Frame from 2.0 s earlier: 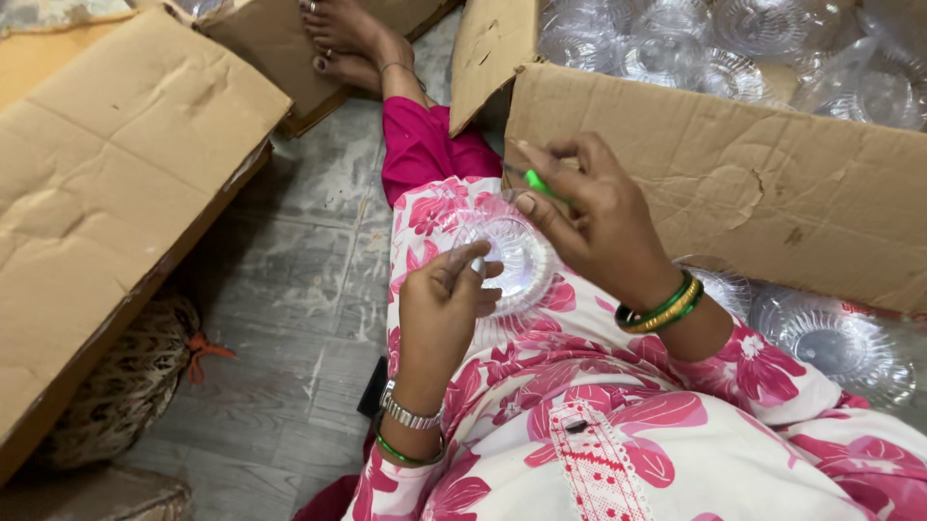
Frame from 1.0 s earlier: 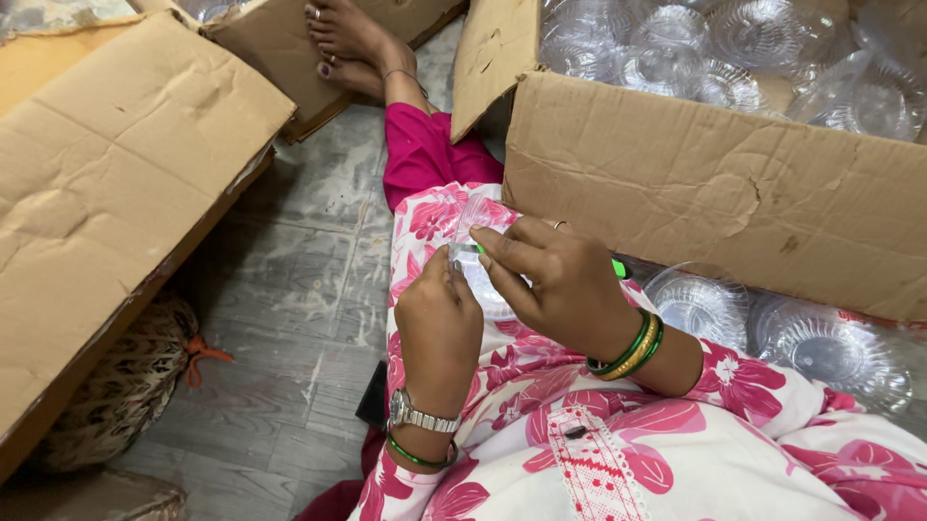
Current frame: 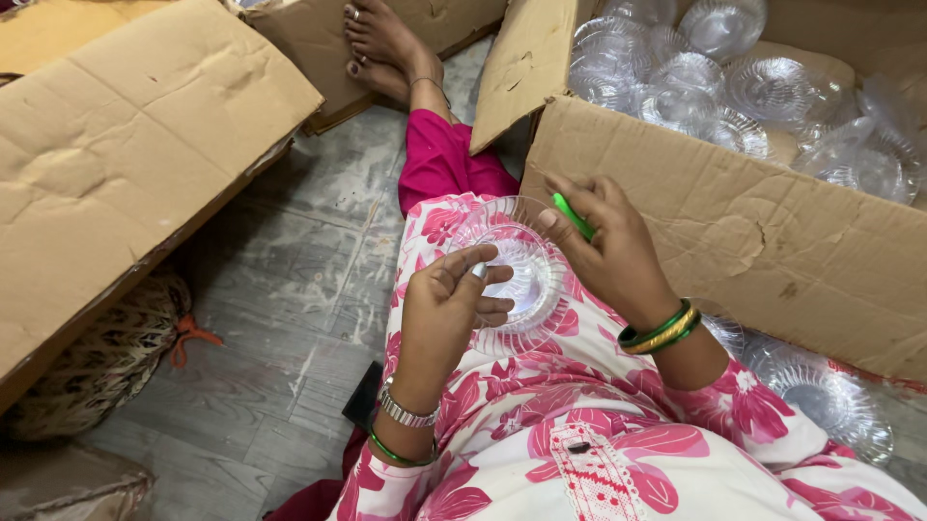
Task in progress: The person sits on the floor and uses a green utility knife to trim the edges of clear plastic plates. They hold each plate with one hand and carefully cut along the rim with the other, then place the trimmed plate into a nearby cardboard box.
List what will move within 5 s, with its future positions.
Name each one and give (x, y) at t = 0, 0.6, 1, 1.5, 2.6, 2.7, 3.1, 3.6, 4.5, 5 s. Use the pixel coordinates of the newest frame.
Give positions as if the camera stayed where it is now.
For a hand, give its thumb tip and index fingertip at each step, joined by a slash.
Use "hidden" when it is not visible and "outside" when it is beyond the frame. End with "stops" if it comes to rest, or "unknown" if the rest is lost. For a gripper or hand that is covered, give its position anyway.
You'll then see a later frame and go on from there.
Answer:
green utility knife: (572, 216) (558, 275) (558, 267) (560, 264) (573, 256) (576, 247) (563, 214) (597, 207) (523, 237) (533, 218)
clear plastic plate: (507, 272) (486, 261) (480, 261) (479, 260) (483, 268) (496, 263) (505, 266) (512, 270) (475, 256) (490, 259)
left hand: (479, 270)/(492, 251) (468, 277)/(459, 239) (462, 277)/(449, 244) (460, 285)/(451, 250) (463, 289)/(451, 246) (473, 284)/(463, 243) (484, 274)/(484, 244) (484, 270)/(497, 247) (447, 279)/(445, 219) (452, 293)/(456, 227)
right hand: (548, 215)/(548, 183) (501, 274)/(489, 236) (497, 268)/(490, 237) (501, 262)/(492, 228) (520, 251)/(509, 221) (522, 244)/(516, 224) (534, 234)/(528, 201) (570, 228)/(564, 221) (520, 248)/(514, 211) (520, 230)/(513, 200)

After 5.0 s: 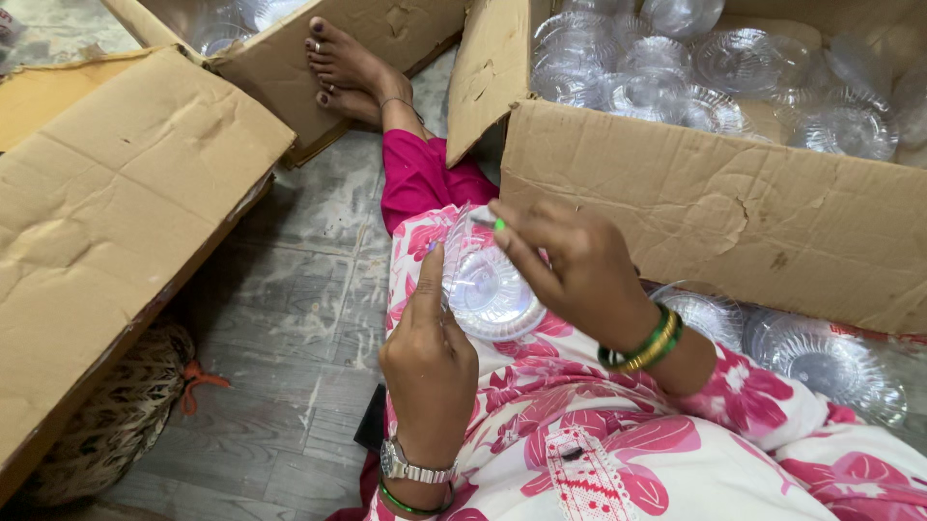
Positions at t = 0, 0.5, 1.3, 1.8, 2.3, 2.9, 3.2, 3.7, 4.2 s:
green utility knife: (507, 227) (564, 232) (555, 209) (567, 215) (553, 236) (835, 227) (783, 210) (566, 216) (567, 207)
clear plastic plate: (472, 272) (473, 271) (479, 286) (451, 273) (432, 249) (756, 285) hidden hidden hidden
clear plastic plate: hidden hidden hidden (498, 294) (498, 294) (487, 288) (462, 253) (449, 240) (432, 227)
left hand: (440, 309)/(434, 245) (442, 320)/(436, 250) (441, 295)/(436, 255) (417, 289)/(413, 248) (398, 272)/(384, 231) (445, 301)/(414, 302) (411, 280)/(408, 280) (385, 279)/(382, 269) (372, 280)/(365, 272)
right hand: (496, 240)/(485, 212) (499, 219)/(496, 197) (537, 206)/(534, 199) (542, 223)/(532, 212) (522, 256)/(514, 249) (822, 236)/(821, 232) (755, 218)/(755, 213) (534, 226)/(522, 215) (532, 213)/(516, 201)

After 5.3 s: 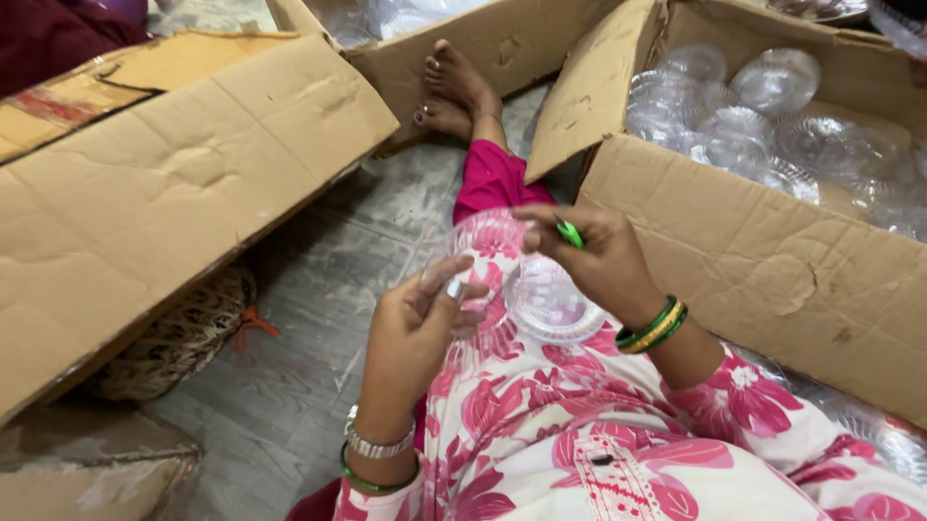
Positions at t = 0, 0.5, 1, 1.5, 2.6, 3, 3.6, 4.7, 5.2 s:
green utility knife: (569, 233) (563, 279) (581, 268) (570, 283) (578, 267) (572, 288) (571, 286) (558, 247) (558, 250)
clear plastic plate: (490, 275) (494, 279) (492, 286) (485, 289) (491, 297) (481, 294) (484, 296) (494, 288) (504, 305)
left hand: (454, 286)/(467, 258) (478, 295)/(469, 235) (479, 325)/(464, 253) (474, 321)/(455, 261) (476, 339)/(470, 281) (469, 322)/(461, 274) (473, 325)/(466, 276) (475, 316)/(478, 273) (490, 312)/(502, 283)
right hand: (530, 236)/(519, 211) (510, 278)/(502, 241) (525, 254)/(522, 235) (520, 278)/(513, 254) (522, 253)/(519, 239) (517, 287)/(513, 264) (517, 280)/(513, 262) (537, 245)/(524, 232) (532, 260)/(531, 222)

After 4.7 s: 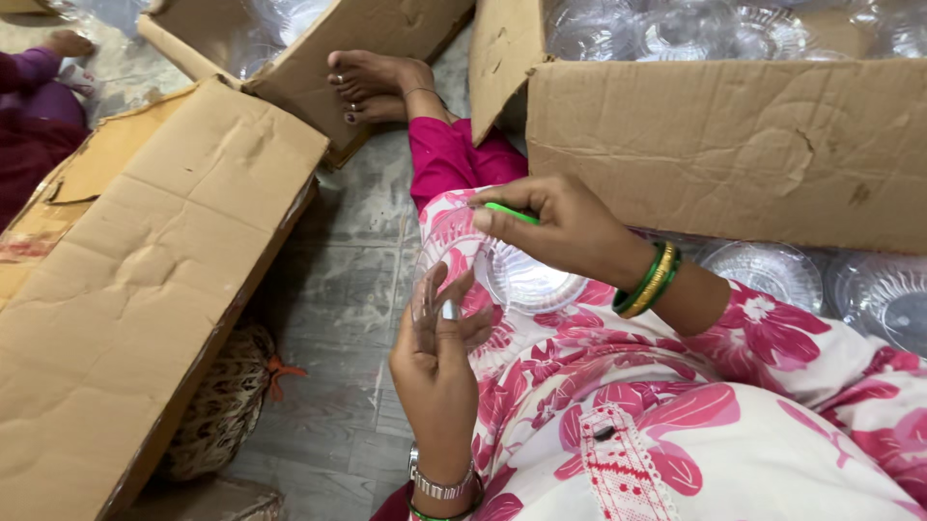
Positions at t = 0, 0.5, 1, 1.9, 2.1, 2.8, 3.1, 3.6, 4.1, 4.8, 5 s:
green utility knife: (510, 214) (501, 224) (527, 277) (546, 231) (536, 267) (532, 257) (551, 216) (538, 264) (553, 239) (544, 262) (539, 258)
clear plastic plate: (461, 278) (476, 292) (473, 278) (471, 284) (463, 290) (457, 293) (468, 288) (471, 284) (467, 285) (461, 291) (459, 291)
left hand: (448, 315)/(440, 269) (466, 302)/(472, 266) (467, 290)/(477, 281) (466, 323)/(447, 280) (459, 317)/(438, 277) (455, 319)/(438, 280) (454, 321)/(442, 284) (461, 308)/(460, 275) (457, 325)/(439, 280) stops
right hand: (485, 221)/(471, 210) (477, 244)/(464, 204) (477, 299)/(456, 266) (480, 240)/(467, 218) (488, 284)/(473, 260) (473, 278)/(462, 253) (491, 219)/(481, 200) (481, 279)/(470, 254) (483, 245)/(475, 225) (487, 284)/(473, 256) (477, 279)/(467, 248)

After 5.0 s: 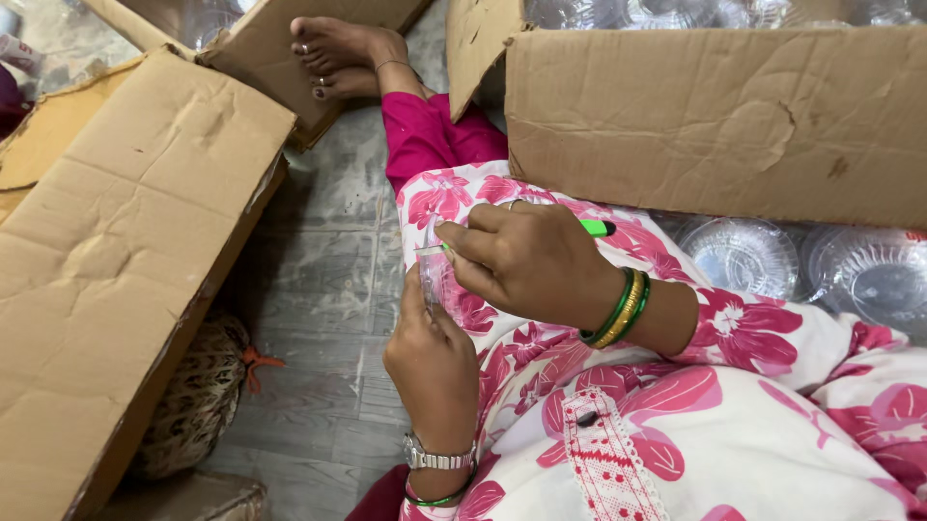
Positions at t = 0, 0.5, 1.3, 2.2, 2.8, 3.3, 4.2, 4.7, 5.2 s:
green utility knife: (519, 239) (542, 208) (523, 248) (539, 201) (558, 189) (562, 160) (532, 264) (558, 219) (562, 179)
clear plastic plate: (437, 275) (450, 268) (476, 262) (466, 270) (468, 260) (498, 274) (469, 268) (471, 271) (507, 280)
left hand: (435, 306)/(414, 261) (437, 295)/(440, 260) (456, 285)/(467, 270) (454, 304)/(430, 262) (445, 285)/(439, 248) (441, 286)/(461, 252) (447, 287)/(434, 252) (453, 297)/(437, 265) (468, 286)/(485, 256)
right hand: (455, 263)/(444, 231) (486, 215)/(477, 195) (469, 276)/(439, 233) (463, 227)/(448, 191) (494, 187)/(486, 171) (540, 170)/(523, 169) (466, 297)/(449, 260) (474, 233)/(467, 206) (526, 198)/(524, 188)

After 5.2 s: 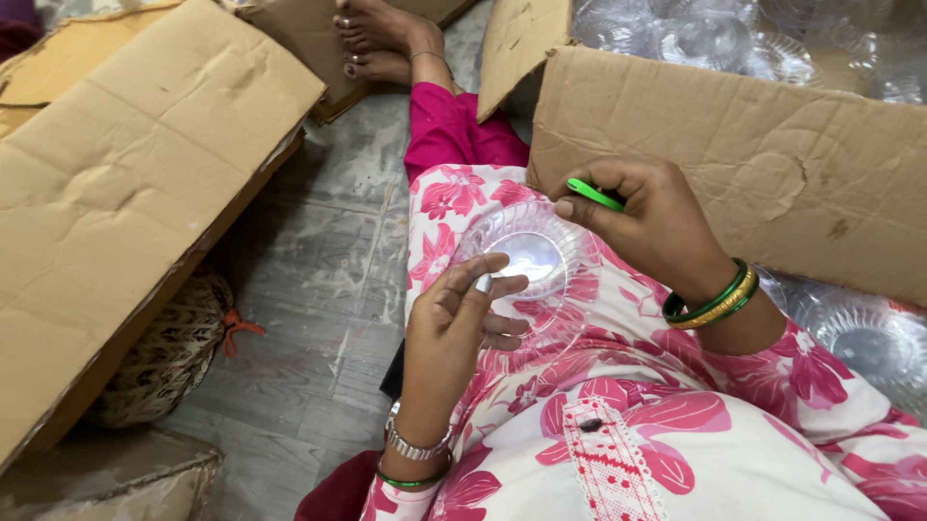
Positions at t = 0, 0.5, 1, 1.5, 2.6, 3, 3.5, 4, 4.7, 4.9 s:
green utility knife: (594, 194) (884, 194) (755, 166) (700, 172) (607, 152) (563, 191) (519, 187) (460, 245) (516, 182) (510, 167)
clear plastic plate: (521, 284) (762, 232) hidden hidden hidden hidden hidden hidden hidden hidden
clear plastic plate: (524, 260) (524, 260) (526, 253) (482, 220) (506, 208) (485, 247) (462, 270) (405, 257) outside outside
left hand: (482, 283)/(502, 257) (467, 265)/(446, 265) (485, 276)/(463, 286) (427, 248)/(428, 258) (484, 246)/(499, 205) (503, 253)/(511, 215) (489, 236)/(489, 205) (431, 261)/(428, 219) outside (173, 177)/(148, 116)
right hand: (555, 207)/(554, 197) (805, 169)/(818, 162) (727, 174)/(734, 155) (673, 175)/(674, 163) (582, 164)/(563, 134) (534, 214)/(518, 181) (489, 215)/(490, 202) (456, 261)/(440, 224) (498, 184)/(485, 150) (502, 180)/(490, 142)

